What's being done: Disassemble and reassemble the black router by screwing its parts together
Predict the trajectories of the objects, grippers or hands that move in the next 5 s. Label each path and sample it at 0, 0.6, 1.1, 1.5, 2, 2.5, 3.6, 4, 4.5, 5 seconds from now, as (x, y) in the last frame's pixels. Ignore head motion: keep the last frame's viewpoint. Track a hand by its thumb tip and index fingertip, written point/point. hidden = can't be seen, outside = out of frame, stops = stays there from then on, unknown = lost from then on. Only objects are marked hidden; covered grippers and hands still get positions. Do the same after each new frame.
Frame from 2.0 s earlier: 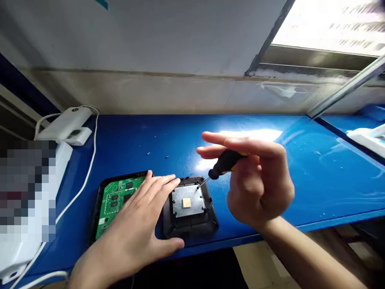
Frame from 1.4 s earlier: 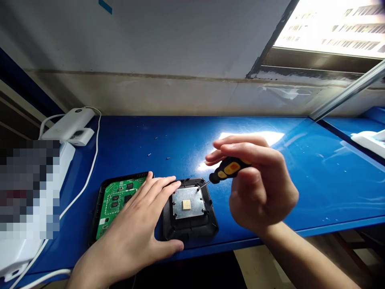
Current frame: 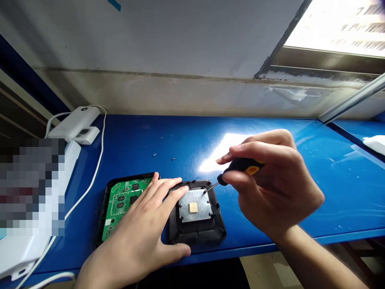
black and yellow screwdriver: (233, 172) (231, 166) (234, 166) (237, 167) (239, 171) (242, 168) (269, 148) (254, 144) (241, 145) (241, 144)
small black screw: (205, 193) (204, 190) (203, 187) (206, 186) (206, 185) (209, 185) (218, 160) (215, 159) (212, 164) (218, 163)
right hand: (221, 173)/(233, 149) (228, 168)/(247, 133) (247, 166)/(254, 138) (253, 166)/(252, 140) (252, 174)/(256, 147) (243, 173)/(248, 144) (260, 154)/(308, 121) (247, 148)/(272, 123) (237, 147)/(246, 127) (237, 145)/(240, 127)

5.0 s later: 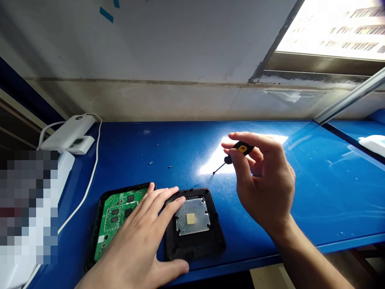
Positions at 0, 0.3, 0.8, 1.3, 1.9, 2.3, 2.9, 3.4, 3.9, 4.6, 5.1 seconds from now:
black and yellow screwdriver: (236, 153) (239, 153) (252, 155) (247, 154) (241, 154) (246, 155) (232, 190) (232, 197) (233, 204) (238, 216) (238, 219)
small black screw: (214, 173) (210, 174) (211, 167) (212, 170) (206, 168) (190, 166) stops
right hand: (232, 153)/(234, 136) (238, 153)/(242, 135) (246, 157)/(275, 134) (241, 159)/(272, 134) (244, 158)/(278, 135) (244, 157)/(274, 133) (230, 192)/(250, 165) (228, 201)/(256, 177) (227, 207)/(257, 188) (240, 225)/(248, 206) (238, 238)/(237, 211)

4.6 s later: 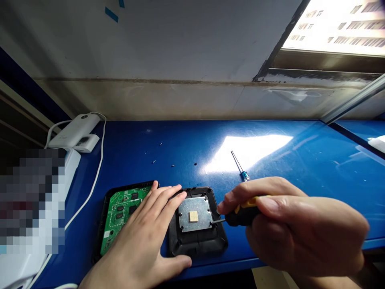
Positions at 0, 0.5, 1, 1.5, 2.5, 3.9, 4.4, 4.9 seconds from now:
black and yellow screwdriver: (243, 214) (243, 217) (241, 214) (241, 213) (243, 201) (247, 208) (245, 209) (249, 213)
right hand: (245, 224)/(254, 205) (243, 236)/(242, 209) (240, 218)/(250, 205) (243, 223)/(248, 202) (234, 205)/(252, 196) (231, 226)/(246, 209) (236, 220)/(255, 195) (242, 228)/(264, 197)

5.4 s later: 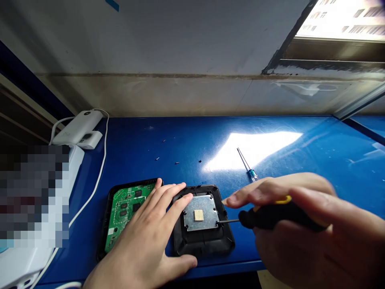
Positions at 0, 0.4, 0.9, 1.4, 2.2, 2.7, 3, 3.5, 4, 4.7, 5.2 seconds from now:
black and yellow screwdriver: (269, 217) (266, 211) (272, 200) (269, 170) (290, 178) (234, 200) (232, 200) (229, 201) (179, 223) (185, 199) (185, 217)
small black screw: (218, 222) (218, 222) (216, 214) (205, 179) (200, 175) (192, 176) stops
left hand: (185, 253)/(190, 198) (186, 255)/(191, 198) (185, 253)/(190, 199) (189, 261)/(190, 196) (203, 211)/(198, 174) (188, 230)/(183, 193) (191, 236)/(182, 191) (193, 255)/(181, 192) (191, 247)/(183, 197) (191, 249)/(183, 194) (187, 238)/(185, 200)
right hand: (264, 227)/(300, 199) (257, 229)/(300, 193) (271, 196)/(309, 167) (276, 176)/(324, 157) (285, 192)/(361, 177) (231, 207)/(270, 190) (241, 205)/(267, 188) (238, 208)/(259, 186) unknown

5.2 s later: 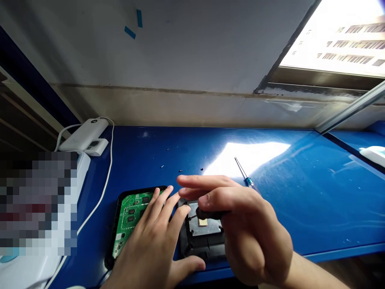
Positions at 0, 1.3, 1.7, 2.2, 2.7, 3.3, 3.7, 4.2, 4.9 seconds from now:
black and yellow screwdriver: (208, 214) (200, 217) (202, 212) (204, 211) (199, 208) (206, 210) (206, 214) (235, 190) hidden
small black screw: (190, 218) (190, 219) (190, 219) (190, 218) (190, 218) (190, 218) (190, 219) (203, 177) (203, 177)
left hand: (192, 244)/(190, 206) (198, 256)/(190, 218) (195, 249)/(189, 214) (196, 259)/(188, 217) (195, 259)/(188, 218) (195, 258)/(186, 220) (195, 257)/(188, 215) (195, 262)/(187, 220) (188, 257)/(187, 212)
right hand: (208, 216)/(198, 215) (208, 211)/(192, 218) (204, 215)/(194, 212) (199, 214)/(197, 204) (210, 199)/(195, 198) (212, 220)/(203, 203) (196, 223)/(198, 208) (241, 195)/(268, 172) (191, 221)/(196, 222)

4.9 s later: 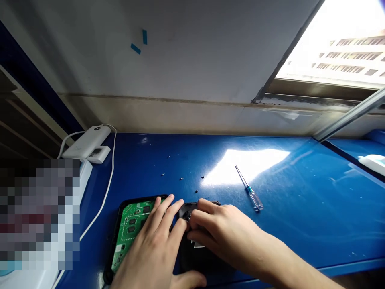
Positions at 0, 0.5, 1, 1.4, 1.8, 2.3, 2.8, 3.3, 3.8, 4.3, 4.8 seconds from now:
square metal plate with yellow pad: (199, 239) (199, 239) (199, 239) (199, 239) (199, 239) (210, 233) (213, 232) (213, 236) (223, 238) (224, 238) (228, 244)
left hand: (188, 271)/(188, 222) (188, 268)/(188, 228) (195, 275)/(188, 231) (193, 264)/(187, 222) (188, 248)/(189, 221) (193, 237)/(198, 215) (186, 236)/(198, 214) (183, 240)/(190, 216) (200, 231)/(212, 212) (205, 236)/(212, 211) (205, 243)/(218, 222)
right hand: (192, 231)/(197, 233) (195, 219)/(196, 222) (215, 175)/(213, 171) (219, 176)/(214, 161) (219, 178)/(215, 163) (211, 260)/(206, 213) (212, 250)/(208, 212) (215, 253)/(216, 213) (215, 259)/(219, 218) (209, 260)/(202, 203) (208, 250)/(205, 208)

